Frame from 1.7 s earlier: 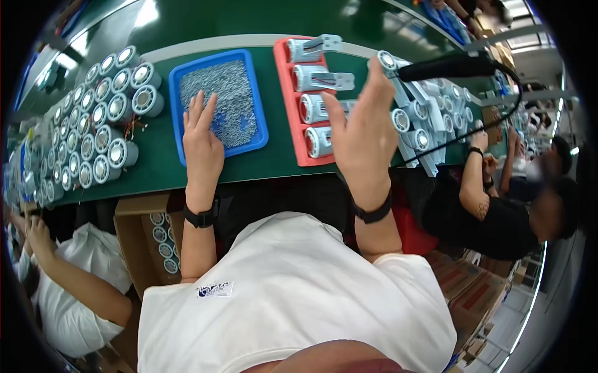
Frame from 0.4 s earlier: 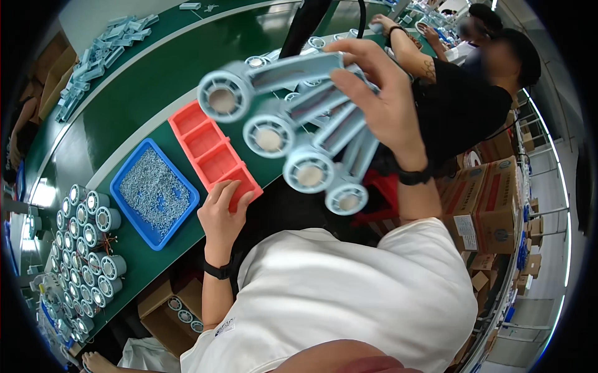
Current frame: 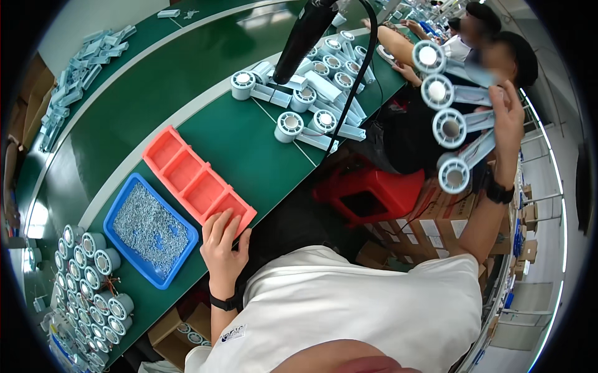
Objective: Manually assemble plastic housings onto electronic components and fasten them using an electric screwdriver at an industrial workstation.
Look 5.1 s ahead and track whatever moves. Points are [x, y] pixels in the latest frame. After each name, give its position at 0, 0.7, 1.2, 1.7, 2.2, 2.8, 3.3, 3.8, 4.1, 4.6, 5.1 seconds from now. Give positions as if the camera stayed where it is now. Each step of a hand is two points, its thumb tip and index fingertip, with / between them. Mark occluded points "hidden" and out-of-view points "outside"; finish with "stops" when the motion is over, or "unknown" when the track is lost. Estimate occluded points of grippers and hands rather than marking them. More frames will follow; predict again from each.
bunch of four light blue handheld fans: [456, 110] [398, 24] [346, 53] hidden hidden hidden hidden hidden hidden hidden hidden
light blue fan head with wires: [93, 244] [93, 244] [93, 244] [93, 244] [89, 245] [120, 92] [143, 140] [133, 138] [146, 150] [154, 155] [151, 157]
light blue fan head with wires: [107, 261] [107, 261] [107, 261] [107, 261] [102, 262] [112, 276] [136, 185] [161, 165] [168, 172] [170, 177] [170, 177]
left hand: [245, 232]/[237, 219] [238, 241]/[232, 228] [235, 232]/[229, 218] [131, 296]/[118, 288] [122, 257]/[96, 253] [127, 274]/[106, 257] [129, 181]/[127, 187] [173, 168]/[154, 157] [175, 180]/[158, 157] [156, 188]/[133, 170] [73, 234]/[69, 225]
right hand: [489, 81]/[487, 69] [413, 30]/[417, 32] [376, 50]/[375, 52] unknown

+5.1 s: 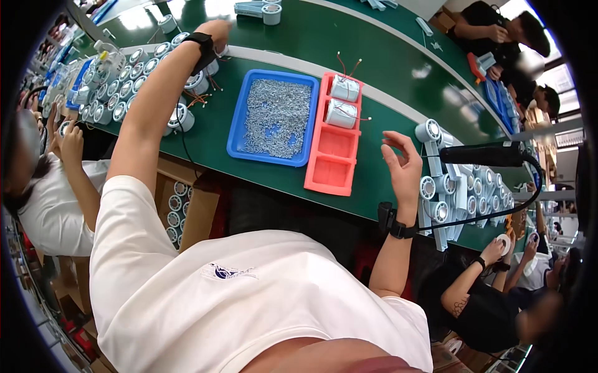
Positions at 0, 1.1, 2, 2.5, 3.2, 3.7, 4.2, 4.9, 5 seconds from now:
light blue fan head with wires: hidden [232, 39] [334, 177] stops
light blue plastic handle housing: hidden hidden hidden hidden hidden hidden hidden [384, 10] [375, 23]
left hand: [214, 45]/[219, 38] [225, 41]/[226, 29] [328, 193]/[335, 165] [332, 159]/[332, 126] [286, 147]/[282, 125] [239, 149]/[222, 125] [237, 153]/[220, 133] stops
right hand: [384, 148]/[389, 132] [341, 159]/[348, 133] [340, 190]/[347, 164] [367, 169]/[372, 148] [442, 59]/[439, 54] outside [367, 8]/outside [387, 23]/[379, 9] [382, 36]/[373, 22]

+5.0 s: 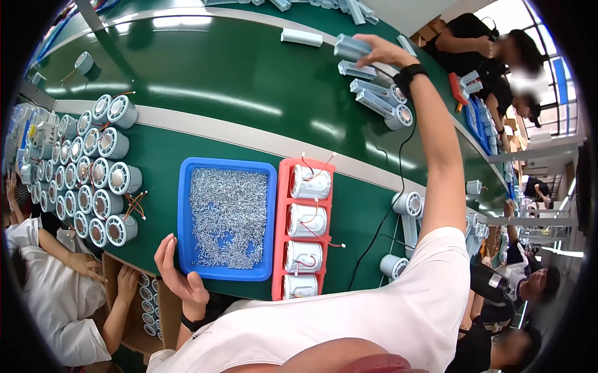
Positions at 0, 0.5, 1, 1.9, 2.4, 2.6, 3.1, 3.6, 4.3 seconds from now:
light blue plastic handle housing: [352, 47] [340, 41] [359, 82] [395, 200] [382, 180] [377, 179] [374, 175] [348, 177] [351, 208]
light blue plastic handle housing: hidden hidden [367, 121] [347, 275] stops
left hand: [193, 276]/[171, 240] [195, 273]/[175, 240] [221, 267]/[216, 243] [330, 166]/[335, 159] [328, 169]/[336, 163] [329, 169]/[335, 163] [330, 170]/[337, 162] [318, 189]/[321, 159] [325, 214]/[331, 184]
right hand: [360, 65]/[349, 45] [342, 56]/[337, 43] [357, 97]/[357, 88] [385, 195]/[406, 177] [377, 179]/[391, 161] [377, 178]/[388, 161] [377, 176]/[383, 161] [344, 179]/[349, 158] [340, 211]/[347, 194]

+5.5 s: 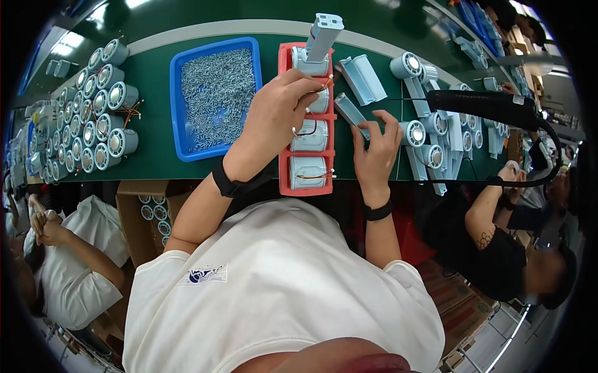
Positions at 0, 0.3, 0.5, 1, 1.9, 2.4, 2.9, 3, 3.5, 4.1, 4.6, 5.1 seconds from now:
light blue plastic handle housing: [352, 114] [378, 116] [387, 96] [365, 72] [323, 83] [314, 77] [327, 85] stops
light blue plastic handle housing: [354, 82] [354, 82] [354, 82] [354, 82] [354, 82] [354, 82] [354, 82] [361, 77] [371, 94] [366, 127] [376, 116] [350, 131]
left hand: [313, 97]/[322, 77] [317, 94]/[322, 82] [321, 92]/[324, 82] [318, 95]/[327, 87] [310, 109]/[308, 81] [310, 109]/[308, 79] [302, 149]/[300, 126] [304, 141]/[304, 125] [298, 131]/[302, 129] [305, 129]/[310, 128] [299, 135]/[310, 130] [295, 138]/[303, 125]
right hand: [358, 126]/[369, 120] [385, 130]/[396, 115] [399, 113]/[419, 83] [392, 78]/[403, 38] [323, 102]/[330, 80] [326, 95]/[325, 78] [359, 100]/[372, 92] [353, 100]/[364, 92] [366, 116]/[373, 107] [341, 130]/[351, 109] [332, 135]/[334, 105] [319, 141]/[320, 119]

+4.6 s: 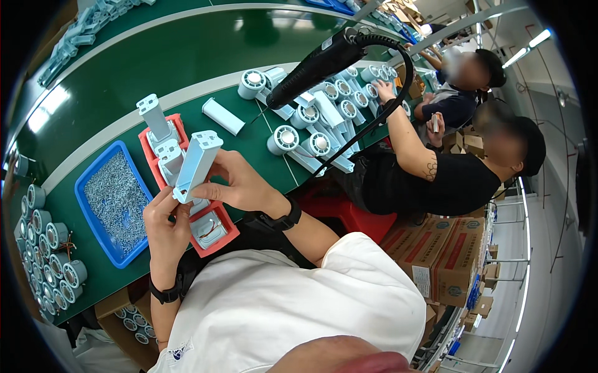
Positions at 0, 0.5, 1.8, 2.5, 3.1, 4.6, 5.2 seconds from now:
light blue plastic handle housing: [196, 166] [198, 185] [201, 162] [199, 194] [189, 189] [184, 182] [184, 182]
light blue plastic handle housing: [223, 116] [223, 116] [223, 116] [223, 116] [223, 116] [228, 218] [214, 190]
left hand: [183, 204]/[188, 196] [183, 208]/[181, 194] [197, 197]/[197, 187] [200, 210]/[182, 184] [201, 207]/[187, 183] [215, 214]/[215, 207] [208, 211]/[210, 207]
right hand: [193, 194]/[187, 167] [198, 201]/[188, 183] [209, 183]/[197, 159] [207, 198]/[198, 183] [206, 195]/[194, 180] [228, 228]/[224, 189] [225, 194]/[217, 170]

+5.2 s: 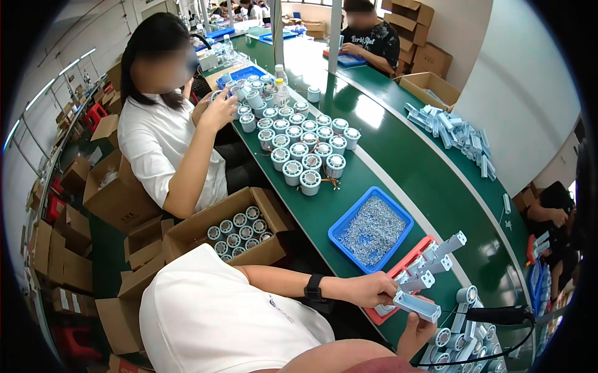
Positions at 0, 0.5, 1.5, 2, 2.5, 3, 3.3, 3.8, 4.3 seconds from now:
light blue plastic handle housing: [417, 306] [413, 311] [393, 307] [392, 296] [398, 297] [397, 305] stops
black electric screwdriver: [500, 315] [500, 315] [500, 315] [500, 315] [500, 315] [499, 317] [502, 343] [483, 311] [484, 317]
pinch of small screws: hidden hidden hidden hidden hidden hidden [385, 229] [374, 229] [398, 243]
left hand: [390, 306]/[393, 307] [386, 310]/[390, 310] [371, 310]/[393, 293] [374, 311]/[390, 295] [374, 311]/[392, 295] [380, 244]/[389, 228] [388, 239]/[383, 239] [383, 219]/[382, 227] [401, 235]/[402, 242]
right hand: [413, 314]/[420, 303] [408, 316]/[416, 306] [384, 318]/[397, 304] [386, 310]/[396, 302] [388, 305]/[399, 297] [499, 323]/[510, 322] [509, 331]/[513, 321] [496, 328]/[491, 297] [502, 341]/[490, 305]

